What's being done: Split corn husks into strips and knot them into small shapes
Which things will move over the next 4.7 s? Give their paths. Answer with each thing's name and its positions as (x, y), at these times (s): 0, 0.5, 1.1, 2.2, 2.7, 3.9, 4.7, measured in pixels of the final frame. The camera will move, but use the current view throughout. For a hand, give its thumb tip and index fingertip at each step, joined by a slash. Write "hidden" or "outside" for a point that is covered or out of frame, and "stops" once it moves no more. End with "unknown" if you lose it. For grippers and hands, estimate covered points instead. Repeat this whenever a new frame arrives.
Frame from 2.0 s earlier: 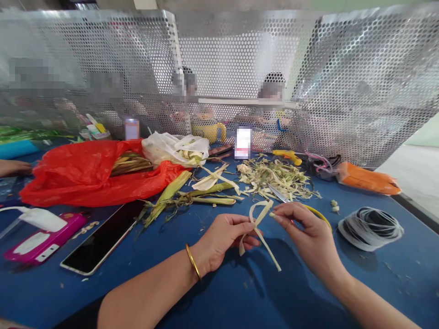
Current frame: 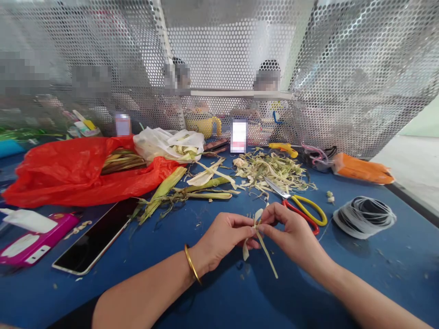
knotted corn husk strip: (255, 228) (250, 218) (257, 228) (260, 221) (257, 224) (254, 231) (254, 233)
left hand: (264, 231)/(266, 230) (254, 215)/(257, 219) (259, 231)/(264, 232) (264, 231)/(261, 220) (263, 226)/(257, 220) (260, 227)/(254, 227) (256, 225)/(258, 231)
right hand: (261, 225)/(264, 224) (270, 224)/(256, 221) (265, 225)/(258, 229) (266, 218)/(268, 221) (262, 220)/(267, 224) (259, 220)/(263, 218) (259, 225)/(257, 232)

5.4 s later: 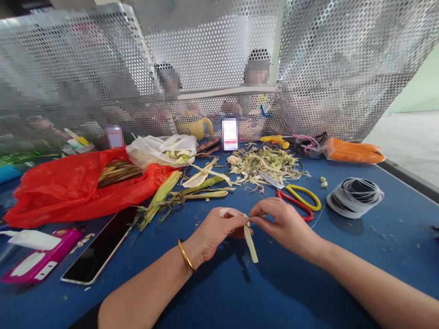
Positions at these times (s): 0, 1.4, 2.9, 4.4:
spool of white thread: (355, 197) (355, 197) (353, 263) (347, 240)
left hand: (255, 218)/(252, 226) (244, 217)/(244, 222) (250, 217)/(252, 224) (245, 216)/(245, 220)
right hand: (253, 217)/(253, 224) (304, 225)/(305, 232) (232, 271)/(247, 274) (271, 276)/(259, 262)

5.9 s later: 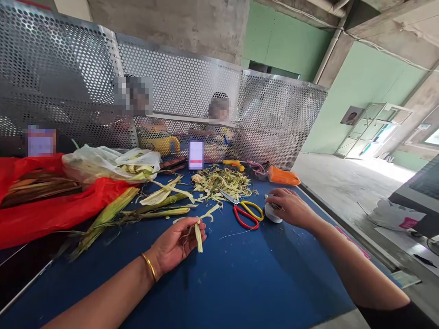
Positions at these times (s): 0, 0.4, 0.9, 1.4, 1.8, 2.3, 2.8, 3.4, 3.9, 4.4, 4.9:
knotted corn husk strip: (198, 226) (198, 226) (201, 227) (204, 226) (209, 232) (206, 227) (217, 251) (214, 250) (207, 234) (207, 233) (209, 237)
spool of white thread: (274, 211) (276, 211) (281, 208) (281, 208) (281, 208) (279, 207) (286, 207) (279, 207) stops
left hand: (199, 221)/(199, 220) (199, 222)/(200, 221) (201, 222)/(201, 222) (206, 223)/(207, 224) (212, 228)/(212, 231) (209, 225)/(209, 227) (225, 250)/(220, 249) (222, 247)/(219, 250) (210, 230)/(213, 234) (211, 229)/(211, 230) (212, 233)/(214, 235)
right hand: (275, 209)/(265, 203) (276, 209)/(270, 210) (265, 201)/(262, 206) (223, 241)/(223, 252) (204, 280)/(207, 288) (270, 200)/(280, 199) (291, 207)/(279, 194) (274, 223)/(265, 223) (248, 243)/(245, 235) (241, 234)/(242, 240) (217, 265)/(221, 270)

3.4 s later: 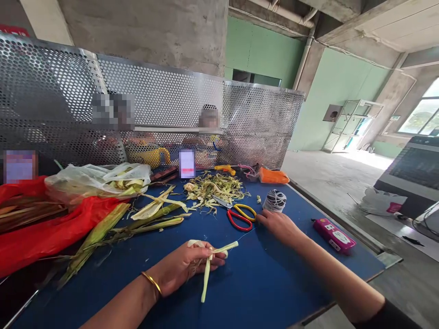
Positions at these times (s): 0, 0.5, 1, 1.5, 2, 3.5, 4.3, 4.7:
knotted corn husk strip: (209, 255) (202, 240) (202, 239) (204, 243) (204, 242) (181, 225) (180, 223) (185, 227)
red and yellow scissors: (237, 212) (237, 212) (237, 212) (237, 212) (237, 212) (242, 181) (229, 254) (239, 227)
left hand: (217, 251)/(215, 254) (205, 236)/(208, 239) (205, 235)/(206, 236) (206, 238)/(209, 240) (206, 236)/(207, 239) (181, 218)/(181, 219) (180, 216)/(180, 217) (187, 221)/(187, 224)
right hand: (267, 222)/(259, 223) (243, 244)/(240, 237) (235, 236)/(237, 241) (213, 269)/(218, 274) (206, 301)/(212, 303) (235, 186)/(236, 174) (220, 231)/(217, 256) (237, 227)/(242, 224)

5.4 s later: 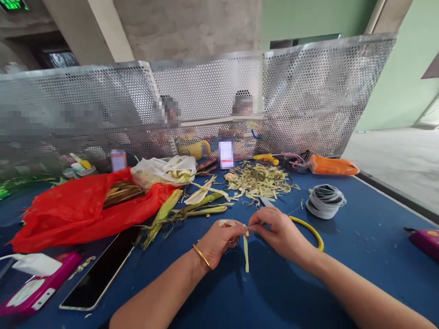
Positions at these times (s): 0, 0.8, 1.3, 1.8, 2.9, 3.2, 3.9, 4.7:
knotted corn husk strip: (245, 233) (240, 224) (245, 230) (247, 229) (243, 218) (245, 225) (242, 220) (258, 241)
left hand: (250, 228)/(251, 237) (241, 219)/(242, 221) (247, 226)/(246, 229) (250, 227)/(247, 232) (244, 218)/(244, 224) (244, 228)/(247, 230) (241, 219)/(243, 222) (259, 242)/(260, 246)
right hand: (250, 225)/(252, 235) (241, 240)/(243, 243) (257, 220)/(256, 230) (256, 222)/(256, 229) (245, 228)/(250, 241) (252, 233)/(255, 247) (247, 237)/(252, 241) (253, 221)/(258, 229)

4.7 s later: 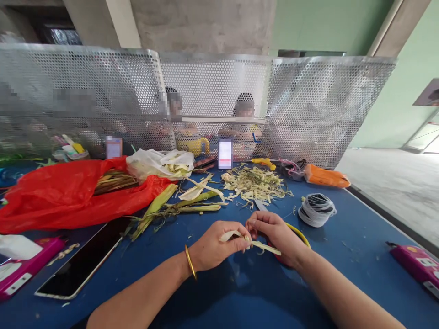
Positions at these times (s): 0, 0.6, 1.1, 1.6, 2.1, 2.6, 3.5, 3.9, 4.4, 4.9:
knotted corn husk strip: (250, 241) (238, 227) (242, 221) (242, 239) (240, 219) (247, 244) (238, 235) (242, 224) (237, 218) (240, 227)
left hand: (251, 242)/(251, 247) (236, 227)/(237, 230) (240, 221)/(240, 225) (242, 240)/(243, 243) (237, 220)/(238, 222) (247, 245)/(247, 249) (239, 234)/(240, 236) (242, 222)/(241, 227) (237, 218)/(236, 225) (243, 226)/(242, 231)
right hand: (247, 221)/(251, 230) (243, 234)/(245, 246) (242, 233)/(244, 236) (247, 227)/(249, 238) (242, 232)/(242, 236) (245, 227)/(249, 235) (246, 228)/(247, 239) (244, 235)/(245, 234) (247, 242)/(259, 262) (246, 225)/(249, 233)

